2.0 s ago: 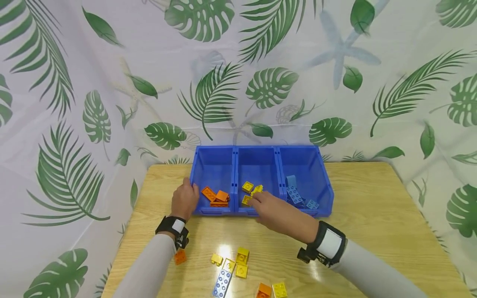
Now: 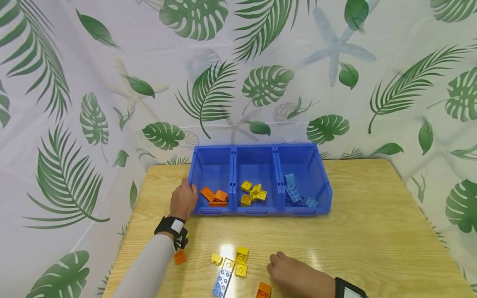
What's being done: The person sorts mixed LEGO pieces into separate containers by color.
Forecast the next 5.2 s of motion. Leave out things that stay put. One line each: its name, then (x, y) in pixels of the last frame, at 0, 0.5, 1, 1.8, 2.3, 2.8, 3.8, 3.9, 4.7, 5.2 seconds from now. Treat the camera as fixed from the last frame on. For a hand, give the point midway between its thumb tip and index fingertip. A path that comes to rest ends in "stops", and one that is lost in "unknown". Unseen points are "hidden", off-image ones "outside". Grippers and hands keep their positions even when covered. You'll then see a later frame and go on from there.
right hand: (280, 268) (280, 232) (275, 206) (254, 184) (249, 177) (249, 180) (251, 181) (251, 178) (255, 253) outside

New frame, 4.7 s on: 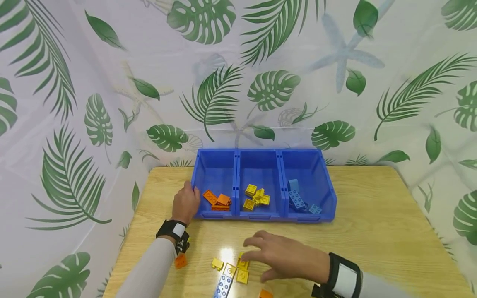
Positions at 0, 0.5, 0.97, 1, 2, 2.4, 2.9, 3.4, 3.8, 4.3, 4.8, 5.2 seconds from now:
orange LEGO brick: (265, 294) (263, 297) (254, 272) (254, 270) (236, 216) (220, 189) (214, 179) (213, 190) hidden hidden hidden (215, 198)
right hand: (256, 259) outside outside outside (242, 215) (228, 191) (223, 180) (223, 187) (220, 190) (220, 195) (220, 190) (233, 214)

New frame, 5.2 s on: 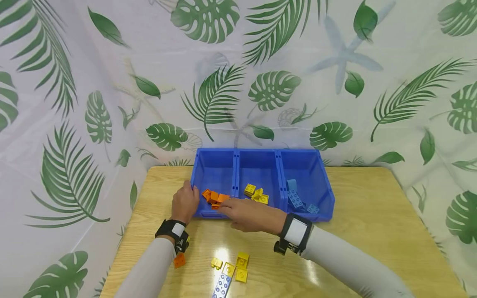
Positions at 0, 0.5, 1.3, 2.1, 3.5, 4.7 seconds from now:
tall yellow LEGO brick: (242, 260) (242, 260) (244, 267) (254, 222) (249, 186) (251, 187)
right hand: (232, 212) (251, 241) (252, 255) (262, 217) (258, 186) (285, 179)

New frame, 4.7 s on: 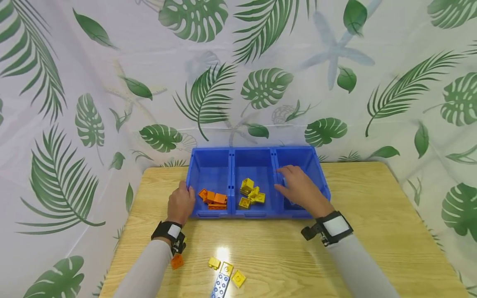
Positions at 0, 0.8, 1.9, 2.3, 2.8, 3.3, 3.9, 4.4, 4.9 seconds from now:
small orange LEGO brick: (177, 262) (177, 262) (177, 262) (180, 269) (187, 267) (198, 223) (222, 199) stops
left hand: (200, 185) (200, 185) (202, 245) (203, 262) (206, 260) (215, 219) (235, 196) (234, 196) (233, 201)
right hand: (281, 177) (323, 184) stops

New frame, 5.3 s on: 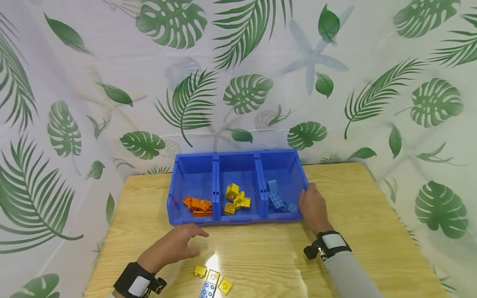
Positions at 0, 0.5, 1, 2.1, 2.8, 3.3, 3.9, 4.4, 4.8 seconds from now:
small yellow LEGO brick: (200, 272) (200, 272) (203, 272) (235, 213) hidden hidden (231, 206) stops
left hand: (214, 236) (216, 260) (217, 263) (245, 210) (247, 199) (248, 199) (262, 239) (252, 276) (250, 277)

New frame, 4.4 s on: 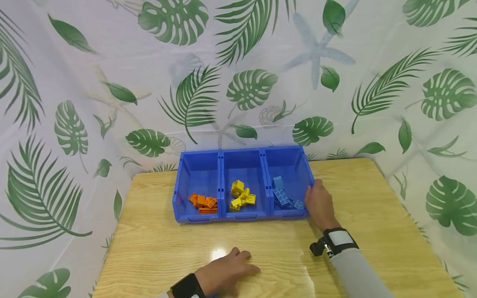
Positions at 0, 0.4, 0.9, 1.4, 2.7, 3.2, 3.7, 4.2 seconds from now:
left hand: (257, 273) (255, 274) (247, 271) (250, 271) (256, 192) (254, 190) (254, 192) (259, 208)

